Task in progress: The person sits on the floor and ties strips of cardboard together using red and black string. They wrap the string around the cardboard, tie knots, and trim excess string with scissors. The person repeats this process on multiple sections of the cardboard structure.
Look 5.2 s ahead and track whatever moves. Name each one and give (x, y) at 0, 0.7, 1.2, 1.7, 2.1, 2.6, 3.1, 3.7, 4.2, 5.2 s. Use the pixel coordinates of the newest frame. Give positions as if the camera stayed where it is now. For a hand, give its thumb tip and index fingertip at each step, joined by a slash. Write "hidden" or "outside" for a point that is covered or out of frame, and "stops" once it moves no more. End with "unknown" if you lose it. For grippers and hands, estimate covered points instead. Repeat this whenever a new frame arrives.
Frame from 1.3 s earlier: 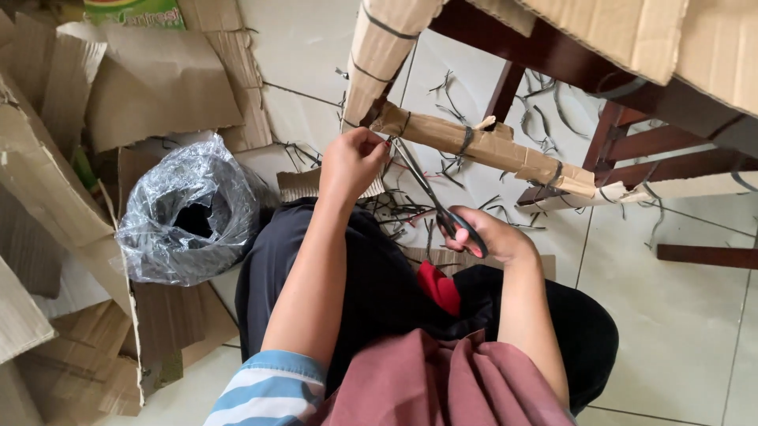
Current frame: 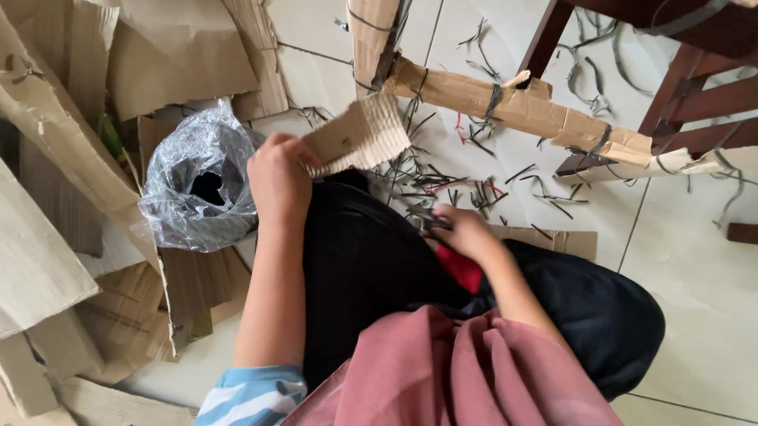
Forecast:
black and red scissors: (431, 220) (425, 217) (379, 180) (465, 216) (478, 204) (515, 205) (460, 188) (460, 166) (455, 254) (447, 212)
short corrugated cardboard strip: (355, 137) (358, 140) (355, 136) (336, 139) (340, 154) (332, 143) (326, 140) (341, 145) (343, 143) (349, 144)
pile of black and red string scraps: (456, 183) (456, 183) (456, 183) (456, 183) (495, 186) (495, 179) (504, 177) (541, 183) (560, 213) (550, 204)
left hand: (298, 151)/(313, 171) (299, 163)/(316, 172) (292, 159)/(311, 160) (278, 164)/(302, 167) (278, 173)/(300, 183) (268, 174)/(288, 182) (265, 178)/(285, 186) (278, 174)/(295, 183) (280, 174)/(298, 182) (286, 175)/(301, 179)
right hand: (431, 231)/(432, 217) (426, 224)/(432, 228) (380, 192)/(389, 196) (472, 235)/(478, 244) (486, 234)/(494, 230) (525, 228)/(532, 215) (452, 204)/(457, 213) (456, 159)/(447, 181) (448, 241)/(446, 257) (444, 208)/(438, 219)

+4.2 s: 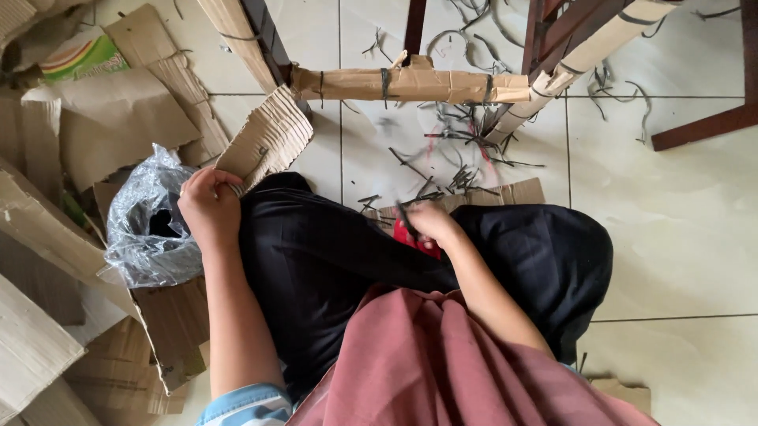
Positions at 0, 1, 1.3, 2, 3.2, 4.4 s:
black and red scissors: (406, 221) (392, 187) (406, 151) (516, 204) (572, 194) (583, 164)
short corrugated cardboard strip: (265, 141) (273, 143) (267, 144) (269, 140) (280, 144) (449, 197)
pile of black and red string scraps: (468, 148) (465, 148) (472, 147) (554, 146) (567, 137) (606, 98)
left hand: (220, 184)/(236, 186) (227, 185)/(241, 184) (222, 185)/(237, 184) (224, 185)/(239, 184) (233, 190)/(247, 181) (415, 177)/(419, 185)
right hand: (396, 211)/(400, 227) (387, 184)/(387, 197) (405, 140)/(399, 157) (508, 200)/(512, 215) (572, 198)/(580, 197) (580, 170)/(581, 171)

